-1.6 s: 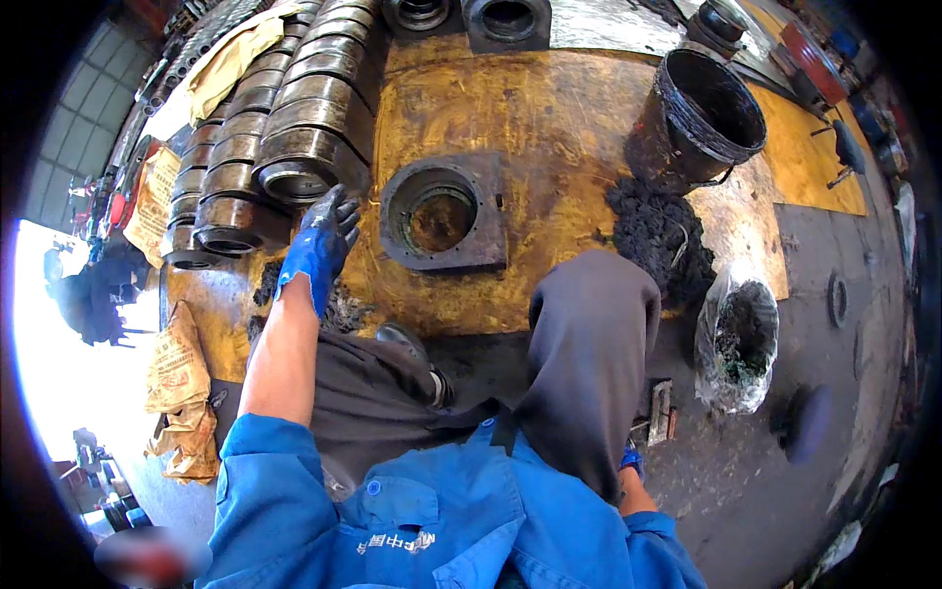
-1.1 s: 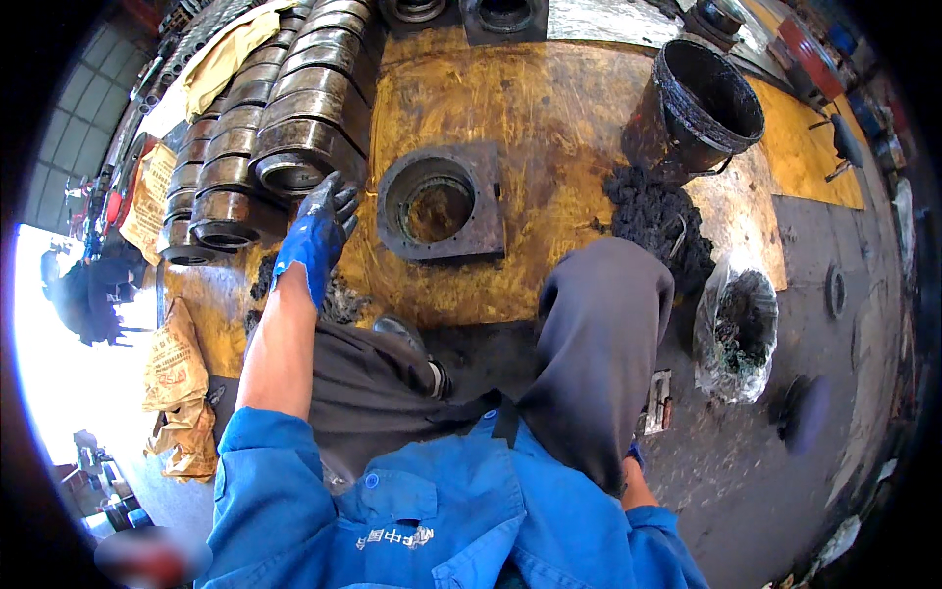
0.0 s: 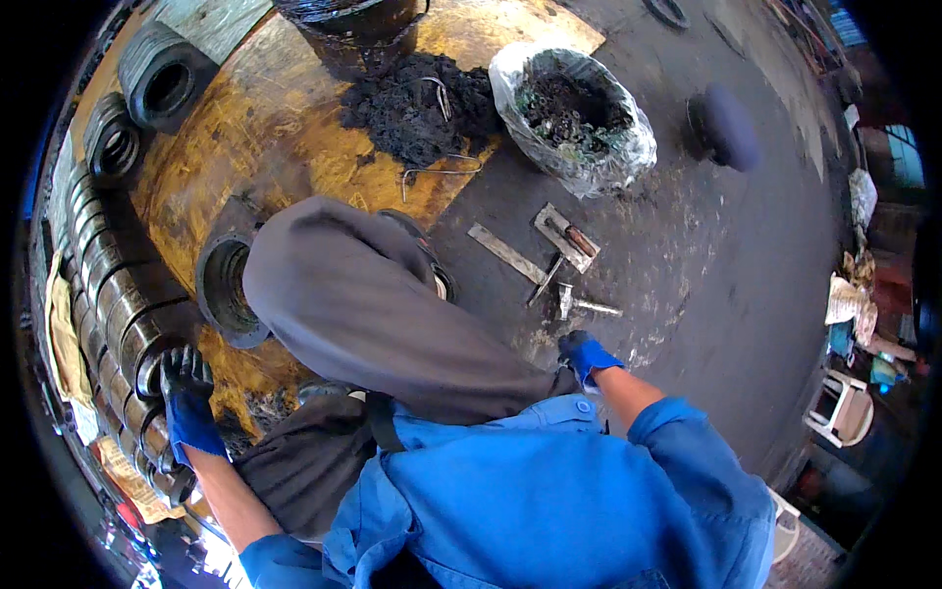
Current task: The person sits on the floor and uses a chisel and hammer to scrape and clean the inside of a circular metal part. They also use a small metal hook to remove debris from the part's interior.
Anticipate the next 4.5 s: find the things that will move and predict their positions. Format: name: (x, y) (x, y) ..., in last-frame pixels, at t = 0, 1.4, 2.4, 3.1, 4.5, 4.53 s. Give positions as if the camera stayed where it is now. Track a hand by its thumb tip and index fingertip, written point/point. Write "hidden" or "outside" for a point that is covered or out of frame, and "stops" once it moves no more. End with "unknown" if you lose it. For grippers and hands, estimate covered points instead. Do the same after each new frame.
bent metal hook: (440, 87) (431, 79) (305, 178) (316, 217) (336, 195) (336, 195)
blue rubber glove with blackened fingers: (190, 406) (277, 309) (285, 309) (274, 311) (251, 140) (254, 132)
left hand: (171, 366)/(173, 349) (264, 272)/(275, 264) (267, 271)/(282, 262) (253, 265)/(274, 248) (315, 405)/(323, 351) (309, 421)/(318, 363)
right hand: (562, 343)/(566, 347) (463, 110)/(471, 105) (342, 155)/(342, 147) (319, 184)/(325, 173) (343, 9)/(327, 23) (345, 6)/(330, 20)

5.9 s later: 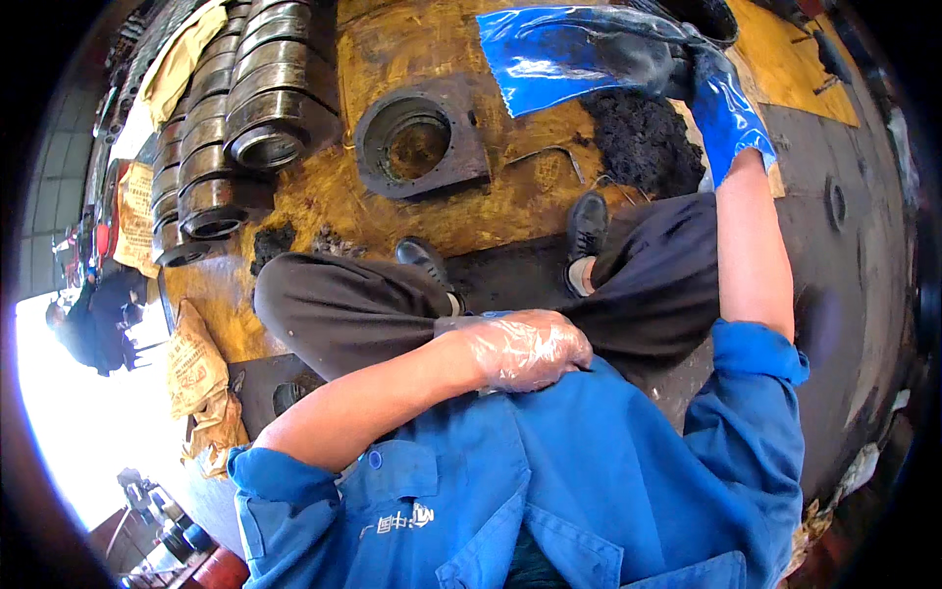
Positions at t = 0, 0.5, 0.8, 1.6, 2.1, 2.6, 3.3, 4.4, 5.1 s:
blue rubber glove with blackened fingers: (581, 54) (592, 58) (586, 57) (577, 54) (576, 61) (585, 67) (597, 68) (579, 79) (555, 91)
left hand: (570, 373)/(575, 365) (551, 380)/(567, 379) (548, 375)/(548, 373) (553, 372)/(548, 379) (538, 372)/(542, 370) (542, 361)/(551, 359) (554, 362)/(554, 363) (445, 160)/(452, 148) (459, 115)/(462, 109)
right hand: (688, 30)/(670, 28) (699, 43)/(677, 41) (693, 42)/(672, 41) (684, 35)/(663, 36) (680, 30)/(661, 35) (687, 29)/(664, 31) (690, 36)/(665, 38) (670, 31)/(654, 36) (656, 23)/(640, 27)

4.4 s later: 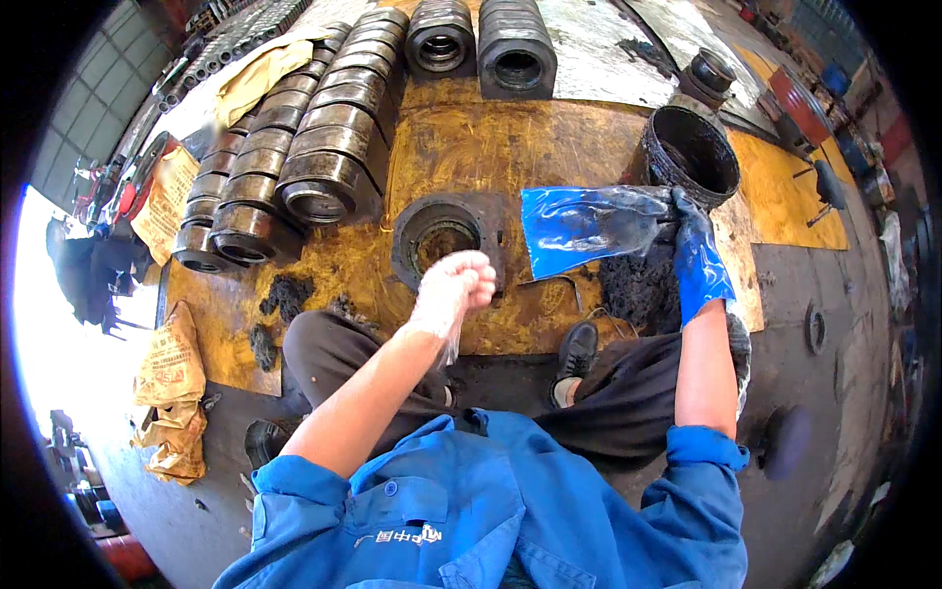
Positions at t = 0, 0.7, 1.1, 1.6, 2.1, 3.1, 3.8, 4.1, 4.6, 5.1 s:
flat metal scraper with bolt cross handle: hidden hidden hidden hidden hidden hidden (596, 416) (588, 416) (596, 416) (628, 431)
blue rubber glove with blackened fingers: (596, 225) (576, 235) (577, 240) (561, 233) (564, 217) (447, 242) (422, 246) (428, 255) (430, 268) (425, 269)
left hand: (479, 273)/(486, 265) (499, 240)/(501, 235) (509, 247)/(527, 232) (513, 213)/(541, 209) (568, 249)/(569, 211) (470, 196)/(484, 184) (442, 198)/(460, 191) (456, 204)/(475, 199) (451, 218)/(473, 211) (435, 224)/(458, 214)
right hand: (677, 191)/(663, 194) (667, 185)/(653, 187) (667, 184)/(654, 185) (658, 170)/(641, 166) (653, 167)/(637, 161) (686, 205)/(671, 206) (597, 448)/(599, 456) (574, 452)/(572, 457) (587, 439)/(580, 444) (622, 459)/(618, 458)

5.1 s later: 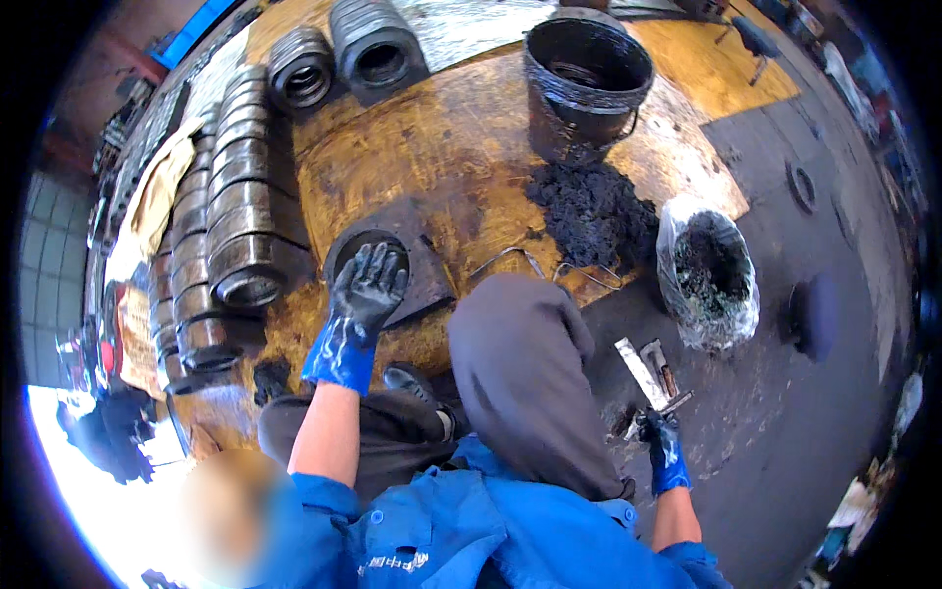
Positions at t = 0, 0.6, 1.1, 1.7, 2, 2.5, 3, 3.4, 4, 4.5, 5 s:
flat metal scraper with bolt cross handle: (645, 378) (747, 111) (469, 297) (471, 325) (456, 315) (454, 299) (463, 238) (453, 239) (459, 252) (455, 245) (455, 245)
blue rubber glove with blackened fingers: (358, 314) (382, 328) (390, 334) (396, 336) (394, 332) (401, 324) (415, 321) stops
left hand: (347, 266)/(364, 244) (383, 281)/(394, 271) (380, 302)/(398, 296) (387, 300)/(406, 293) (386, 300)/(403, 292) (396, 287)/(413, 279) (405, 282)/(423, 279) (403, 283)/(422, 281) stops
right hand: (650, 409)/(646, 409) (762, 195)/(711, 159) (490, 336)/(478, 300) (493, 356)/(483, 340) (460, 341)/(472, 335) (460, 315)/(466, 309) (471, 247)/(472, 248) (466, 241)/(464, 246) (462, 256)/(458, 250) (472, 264)/(463, 249) (474, 264)/(463, 247)

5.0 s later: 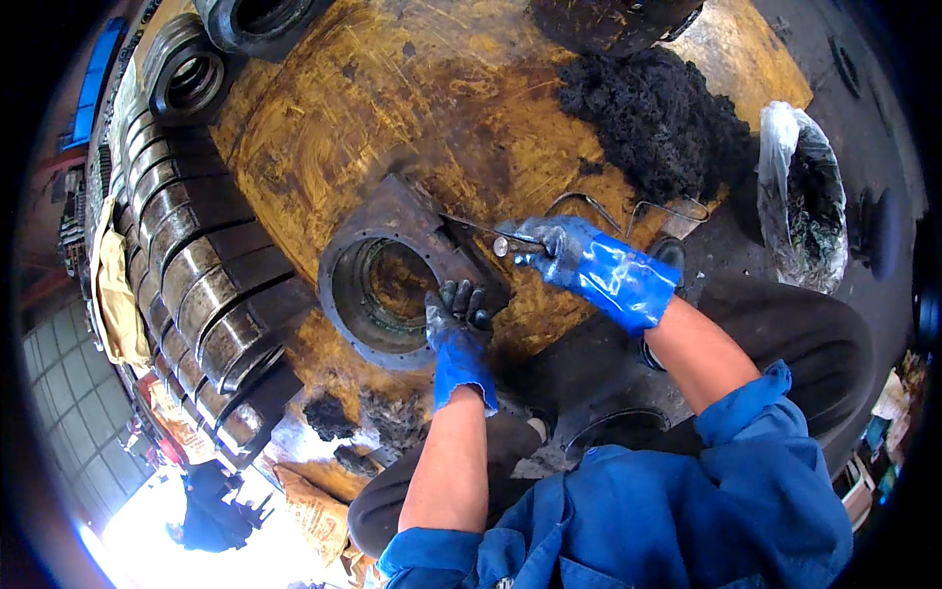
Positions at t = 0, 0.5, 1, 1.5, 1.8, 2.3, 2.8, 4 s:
flat metal scraper with bolt cross handle: (487, 230) (490, 218) (476, 221) (470, 214) (468, 211) (485, 214) (479, 194) (493, 211)
right hand: (526, 255)/(503, 233) (499, 240)/(482, 219) (512, 250)/(492, 225) (505, 247)/(486, 220) (505, 242)/(482, 219) (520, 234)/(502, 219) (516, 210)/(500, 196) (516, 230)/(504, 220)

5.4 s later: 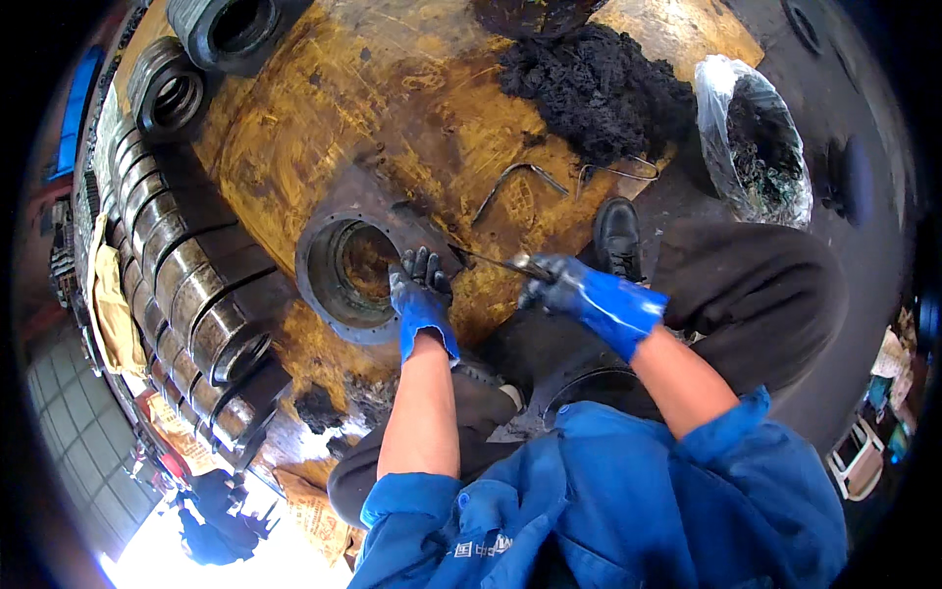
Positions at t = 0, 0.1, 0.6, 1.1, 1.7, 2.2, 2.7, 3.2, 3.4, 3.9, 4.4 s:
flat metal scraper with bolt cross handle: (496, 261) (497, 263) (481, 245) (443, 189) (415, 203) (415, 189) (429, 180) (432, 193) (427, 194) (418, 201) (425, 196)
right hand: (532, 291)/(513, 263) (529, 288)/(513, 267) (522, 267)/(504, 254) (473, 187)/(470, 202) (428, 207)/(424, 214) (420, 172)/(426, 190) (442, 188)/(446, 196) (451, 198)/(439, 212) (440, 204)/(437, 214) (427, 209)/(434, 212) (447, 202)/(444, 215)

